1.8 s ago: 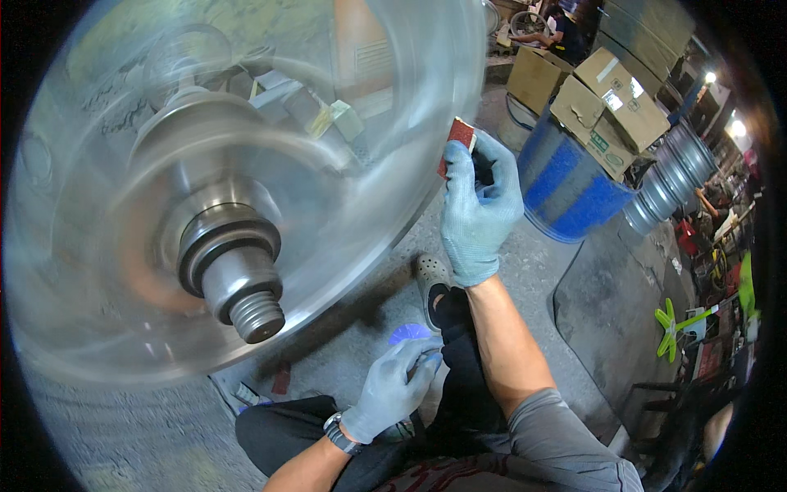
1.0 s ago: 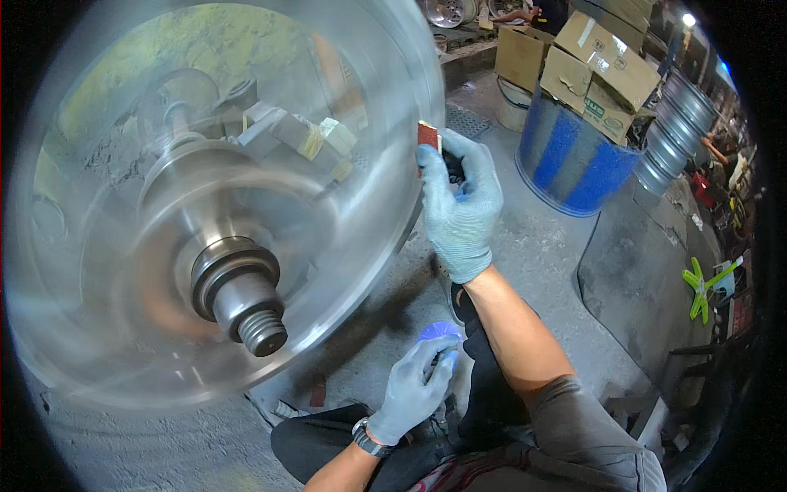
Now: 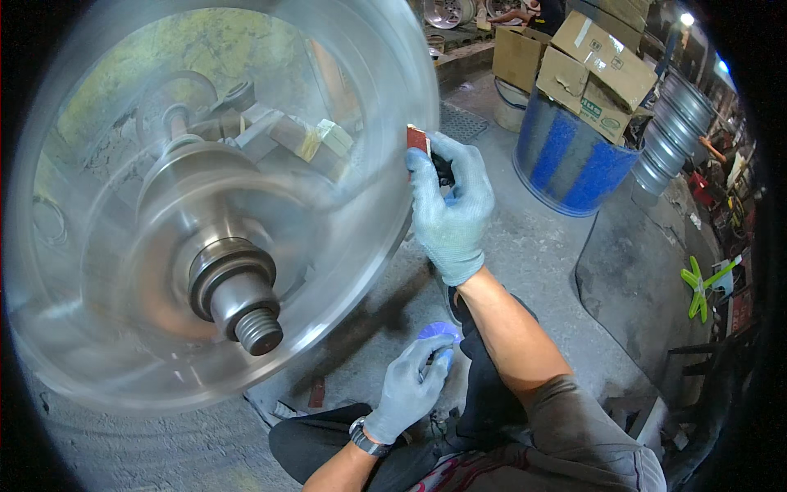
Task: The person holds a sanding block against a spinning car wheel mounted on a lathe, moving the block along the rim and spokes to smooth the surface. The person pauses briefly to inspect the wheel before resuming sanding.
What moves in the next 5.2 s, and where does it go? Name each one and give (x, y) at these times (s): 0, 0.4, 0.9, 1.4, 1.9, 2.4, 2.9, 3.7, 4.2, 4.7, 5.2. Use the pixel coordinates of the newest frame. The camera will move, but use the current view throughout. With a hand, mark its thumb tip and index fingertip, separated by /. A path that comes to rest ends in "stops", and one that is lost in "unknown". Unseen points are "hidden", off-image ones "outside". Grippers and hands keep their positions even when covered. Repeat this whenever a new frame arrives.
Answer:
red sandpaper sanding block: (421, 149) (426, 144) (427, 143) (419, 149) (417, 150) (412, 155) (403, 161) (390, 168) (379, 176) (395, 165) (403, 159)
right hand: (411, 156)/(421, 138) (418, 152)/(428, 136) (419, 152)/(430, 136) (411, 157)/(424, 140) (408, 159)/(420, 142) (405, 164)/(415, 146) (396, 170)/(406, 150) (384, 180)/(393, 156) (374, 190)/(382, 162) (386, 177)/(397, 153) (395, 169)/(405, 146)

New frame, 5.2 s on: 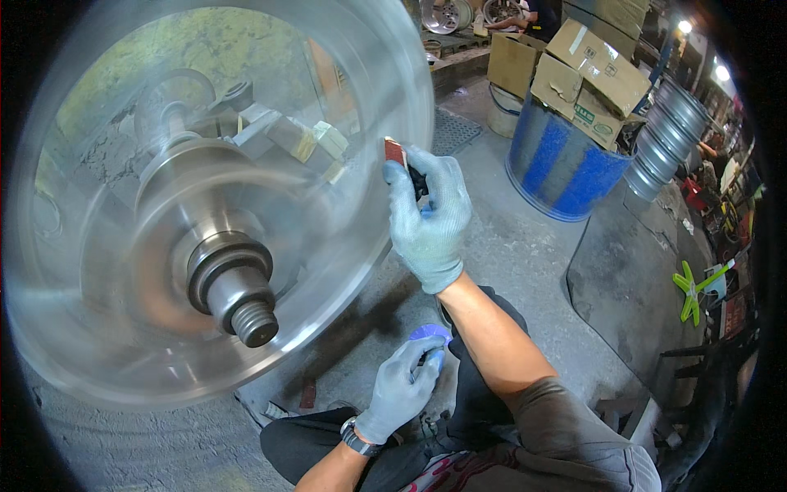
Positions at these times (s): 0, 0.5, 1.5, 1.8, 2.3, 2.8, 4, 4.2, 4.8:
red sandpaper sanding block: (398, 160) (410, 153) (429, 143) (432, 140) (434, 139) (431, 142) (411, 150) (397, 151) (388, 157)
left hand: (438, 358)/(438, 343) (437, 359)/(439, 342) (437, 359)/(440, 344) (437, 359)/(439, 343) (439, 359)/(440, 344) (439, 360)/(441, 345) (432, 360)/(436, 346) (424, 359)/(428, 349) (418, 356)/(423, 346)
right hand: (390, 169)/(400, 148) (401, 163)/(413, 145) (421, 150)/(430, 133) (425, 147)/(434, 131) (428, 144)/(437, 129) (423, 147)/(433, 132) (406, 156)/(413, 143) (395, 160)/(404, 140) (386, 170)/(397, 144)

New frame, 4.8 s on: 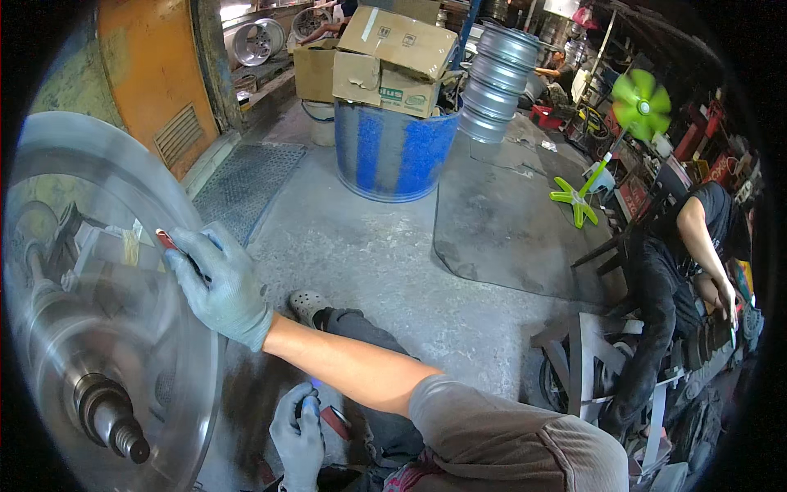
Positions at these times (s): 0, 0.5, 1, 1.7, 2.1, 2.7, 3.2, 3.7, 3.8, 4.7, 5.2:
red sandpaper sanding block: (172, 246) (185, 228) (173, 246) (155, 270) (165, 253) (178, 231) (188, 219) (186, 224) (184, 227) (167, 250) (160, 264)
right hand: (176, 258)/(174, 231) (188, 238)/(187, 212) (178, 256)/(177, 232) (163, 286)/(158, 254) (169, 266)/(167, 237) (181, 244)/(182, 216) (188, 231)/(191, 205) (188, 235)/(190, 208) (186, 237)/(189, 212) (173, 263)/(172, 234) (167, 279)/(164, 248)

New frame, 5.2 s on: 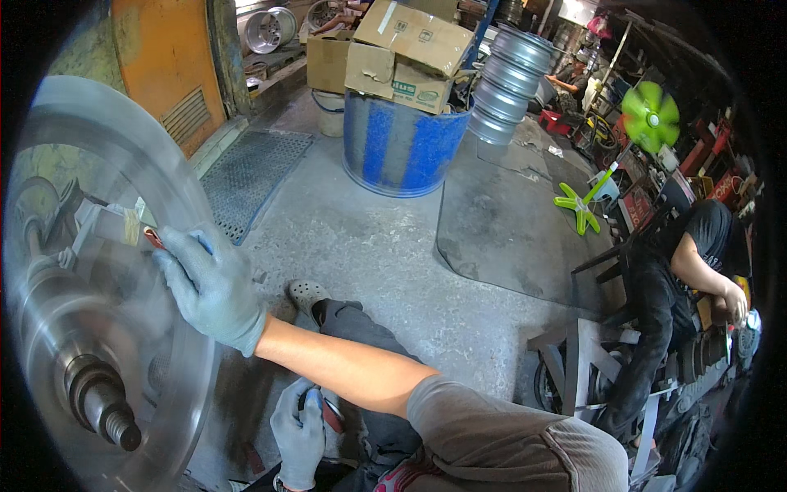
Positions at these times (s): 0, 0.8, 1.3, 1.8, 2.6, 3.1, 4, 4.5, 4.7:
red sandpaper sanding block: (160, 244) (171, 236) (187, 220) (200, 205) (215, 190) (218, 187) (207, 201) (200, 207) (199, 209)
right hand: (166, 260)/(165, 227) (170, 251)/(169, 223) (184, 232)/(186, 208) (196, 215)/(201, 194) (210, 196)/(216, 178) (214, 192)/(219, 177) (203, 208)/(204, 189) (197, 215)/(199, 193) (195, 220)/(197, 198)

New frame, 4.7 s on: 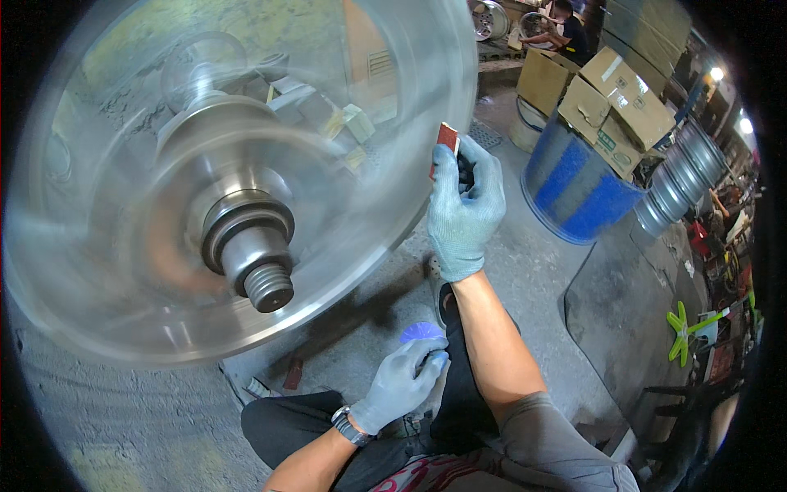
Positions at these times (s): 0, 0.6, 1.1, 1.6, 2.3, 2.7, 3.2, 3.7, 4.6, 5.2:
red sandpaper sanding block: (448, 148) (432, 151) (419, 154) (410, 156) (432, 148) (445, 145) (453, 144) (462, 141) (467, 141) (457, 144)
right hand: (439, 154)/(450, 137) (425, 160)/(435, 144) (411, 164)/(423, 146) (405, 168)/(414, 146) (426, 156)/(437, 140) (439, 151)/(450, 136) (448, 148)/(458, 133) (456, 144)/(466, 131) (462, 142)/(471, 133) (450, 149)/(459, 135)

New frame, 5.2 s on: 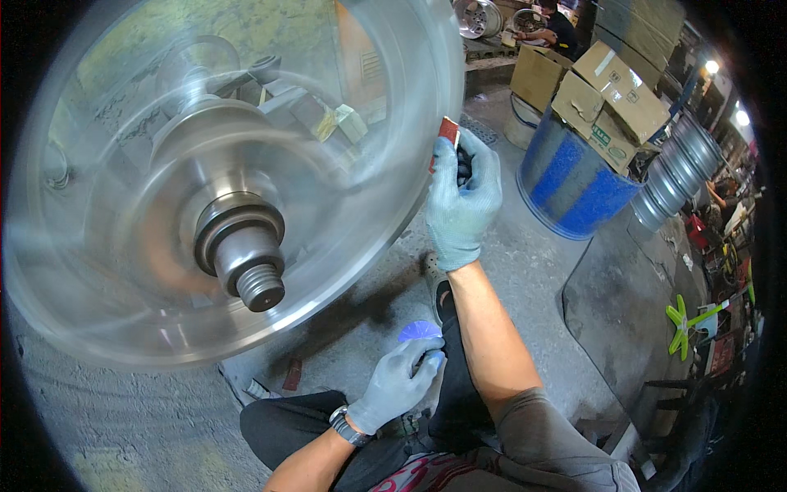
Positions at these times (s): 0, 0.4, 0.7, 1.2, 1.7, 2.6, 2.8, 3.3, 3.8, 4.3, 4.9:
red sandpaper sanding block: (448, 141) (438, 143) (433, 145) (422, 148) (411, 150) (408, 152) (413, 149) (423, 146) (432, 142) (443, 141) (452, 137)
right hand: (441, 147)/(449, 132) (432, 150)/(444, 133) (425, 153)/(438, 136) (413, 158)/(428, 140) (403, 160)/(415, 141) (399, 162)/(410, 142) (405, 158)/(418, 140) (414, 154)/(425, 137) (425, 150)/(437, 134) (437, 145)/(448, 128) (448, 142)/(455, 126)

